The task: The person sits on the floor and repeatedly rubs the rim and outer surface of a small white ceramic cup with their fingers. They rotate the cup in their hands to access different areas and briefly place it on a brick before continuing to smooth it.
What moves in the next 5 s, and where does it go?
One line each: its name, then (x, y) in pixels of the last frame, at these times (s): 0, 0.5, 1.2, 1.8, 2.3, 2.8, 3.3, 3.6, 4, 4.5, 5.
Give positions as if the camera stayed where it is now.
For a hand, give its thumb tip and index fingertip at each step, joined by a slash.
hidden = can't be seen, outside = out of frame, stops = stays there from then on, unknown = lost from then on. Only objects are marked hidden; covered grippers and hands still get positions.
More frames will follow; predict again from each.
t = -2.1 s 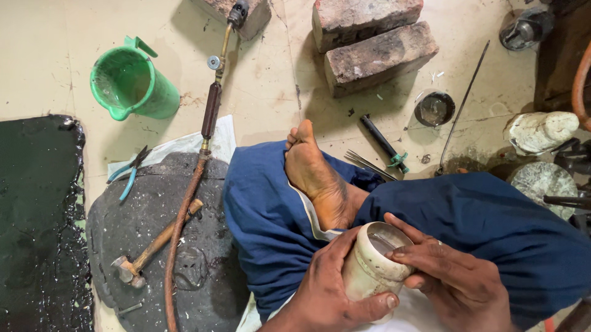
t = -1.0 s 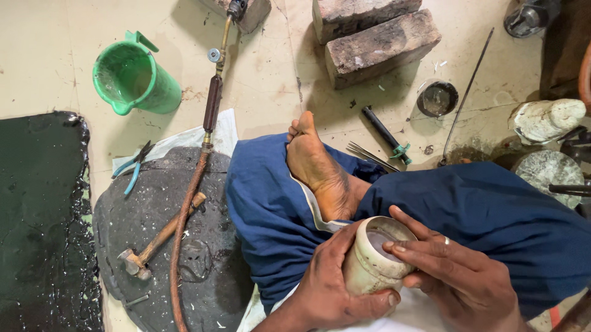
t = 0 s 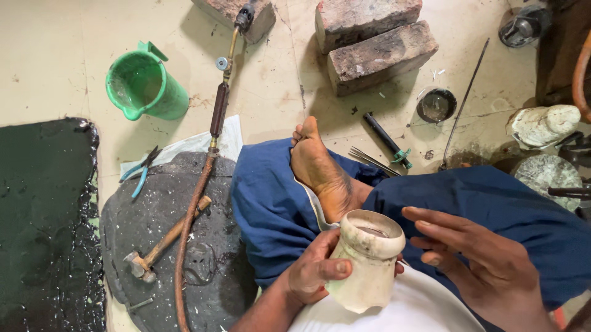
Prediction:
small white cup: (367, 260) (368, 267) (377, 266) (385, 276) (393, 257) (394, 250) (383, 239) (387, 240) (387, 257) (379, 238) (385, 257)
left hand: (345, 268)/(387, 235) (347, 283)/(384, 240) (365, 312)/(384, 235) (375, 322)/(388, 242) (390, 297)/(386, 220) (403, 284)/(374, 215) (398, 265)/(358, 189) (378, 257)/(358, 193) (364, 258)/(360, 229) (360, 253)/(344, 237) (372, 305)/(379, 238)
right hand: (426, 257)/(417, 221) (407, 273)/(399, 230) (406, 307)/(408, 281) (411, 301)/(425, 247) (410, 290)/(433, 222) (407, 276)/(408, 216) (403, 256)/(403, 201) (411, 231)/(404, 193) (405, 235)/(387, 209) (392, 271)/(395, 196) (404, 269)/(389, 203)

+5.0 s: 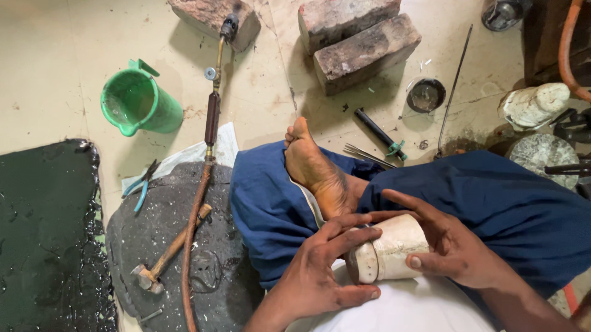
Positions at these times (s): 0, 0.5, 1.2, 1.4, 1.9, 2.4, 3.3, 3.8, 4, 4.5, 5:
small white cup: (387, 250) (383, 243) (380, 241) (379, 241) (381, 244) (387, 253) (384, 271) (386, 263) (387, 262) (388, 265) (389, 272)
left hand: (377, 298)/(379, 231) (374, 289)/(367, 224) (371, 286)/(360, 220) (371, 281)/(366, 222) (373, 293)/(363, 226) (376, 296)/(368, 232) (375, 310)/(365, 253) (374, 308)/(371, 241) (377, 307)/(372, 240) (375, 308)/(370, 240) (377, 320)/(371, 250)
right hand: (407, 260)/(388, 196) (401, 254)/(381, 199) (396, 229)/(378, 205) (399, 228)/(378, 197) (398, 274)/(383, 207) (394, 277)/(383, 223) (399, 295)/(380, 248) (400, 288)/(383, 238) (402, 287)/(384, 235) (398, 306)/(384, 244) (404, 317)/(388, 256)

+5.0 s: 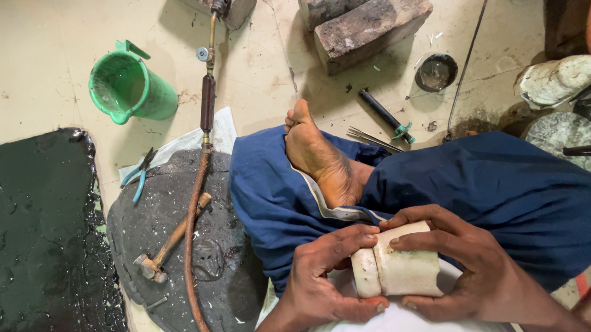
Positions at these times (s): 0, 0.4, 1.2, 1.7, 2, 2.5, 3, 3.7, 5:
small white cup: (394, 262) (398, 261) (405, 220) (396, 220) (398, 221) (414, 204) (426, 203) (431, 219) (438, 205)
left hand: (381, 310)/(375, 239) (385, 308)/(380, 230) (382, 236)/(374, 184) (369, 227)/(375, 192) (376, 240)/(377, 189) (388, 244)/(372, 179) (394, 233)/(380, 182) (400, 248)/(397, 200) (409, 249)/(392, 189)
right hand: (409, 306)/(394, 246) (408, 303)/(400, 240) (423, 265)/(433, 202) (435, 258)/(430, 219) (443, 245)/(435, 210) (478, 208)/(453, 191) (474, 204)/(450, 185) (459, 216)/(431, 205) (466, 212)/(428, 212)

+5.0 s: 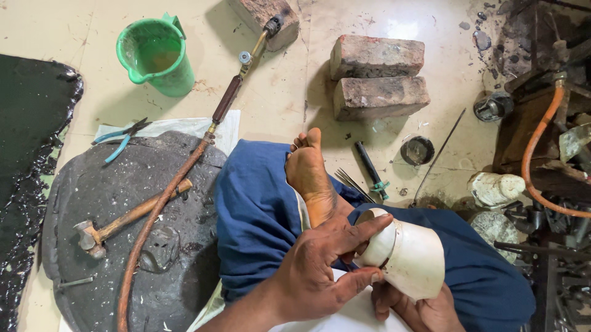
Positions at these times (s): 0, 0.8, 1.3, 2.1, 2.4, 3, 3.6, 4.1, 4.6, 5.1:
small white cup: (403, 254) (369, 248) (382, 246) (374, 266) (371, 290) (367, 302) (376, 293) (391, 275) (357, 253) (334, 259)
left hand: (381, 278)/(385, 218) (350, 233)/(355, 203) (337, 242)/(343, 193) (348, 295)/(366, 233) (341, 327)/(364, 258) outside/(354, 273) (347, 326)/(372, 236) (364, 321)/(363, 205) (356, 287)/(353, 220) (332, 296)/(339, 238)
right hand: (417, 270)/(383, 263) (380, 266)/(382, 218) (422, 242)/(377, 232) (409, 307)/(391, 227) (371, 318)/(369, 264) outside/(363, 278) (365, 325)/(375, 264) (421, 290)/(398, 241) (403, 241)/(393, 215) (336, 296)/(353, 231)

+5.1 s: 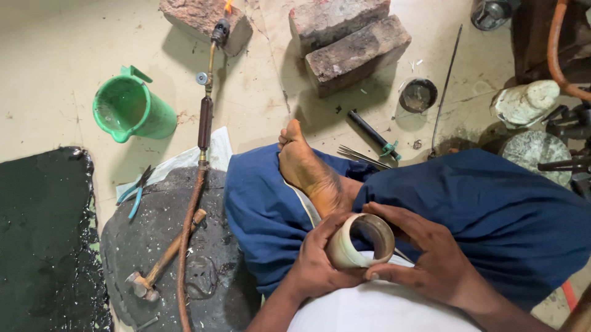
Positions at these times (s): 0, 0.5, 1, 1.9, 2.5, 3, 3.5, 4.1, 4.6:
small white cup: (360, 242) (365, 239) (364, 245) (351, 234) (342, 234) (341, 233) (344, 230) (356, 244) (354, 272)
left hand: (368, 278)/(360, 218) (369, 275)/(370, 221) (368, 279)/(368, 227) (362, 271)/(357, 217) (340, 263)/(352, 210) (328, 247)/(354, 215) (355, 249)/(350, 214) (378, 288)/(351, 214) (374, 304)/(350, 232)
right hand: (371, 278)/(371, 208) (373, 270)/(371, 205) (373, 276)/(370, 209) (379, 273)/(386, 197) (380, 282)/(386, 209) (381, 269)/(381, 210) (383, 266)/(380, 206) (387, 266)/(386, 213) (393, 275)/(392, 216)

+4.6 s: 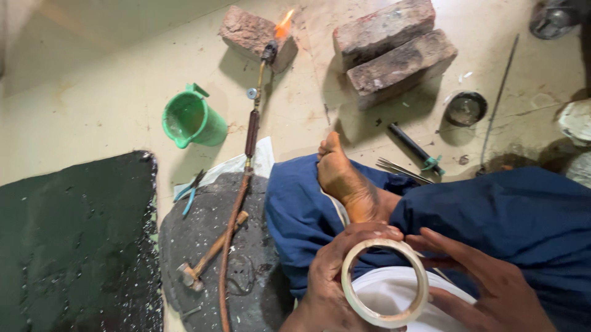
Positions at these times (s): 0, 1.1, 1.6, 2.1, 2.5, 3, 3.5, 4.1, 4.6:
small white cup: (384, 281) (397, 254) (397, 252) (396, 253) (396, 254) (400, 258) (400, 278) (387, 277) (393, 263)
left hand: (403, 315)/(382, 241) (406, 291)/(383, 219) (413, 285)/(377, 212) (413, 284)/(375, 232) (414, 286)/(378, 235) (408, 300)/(393, 227) (392, 329)/(405, 243) (367, 310)/(398, 238) (357, 284)/(379, 205)
right hand: (429, 293)/(430, 232) (427, 289)/(430, 218) (435, 278)/(430, 219) (431, 272)/(423, 220) (431, 277)/(422, 232) (439, 295)/(436, 226) (430, 312)/(437, 244) (437, 316)/(435, 229) (409, 309)/(412, 236)

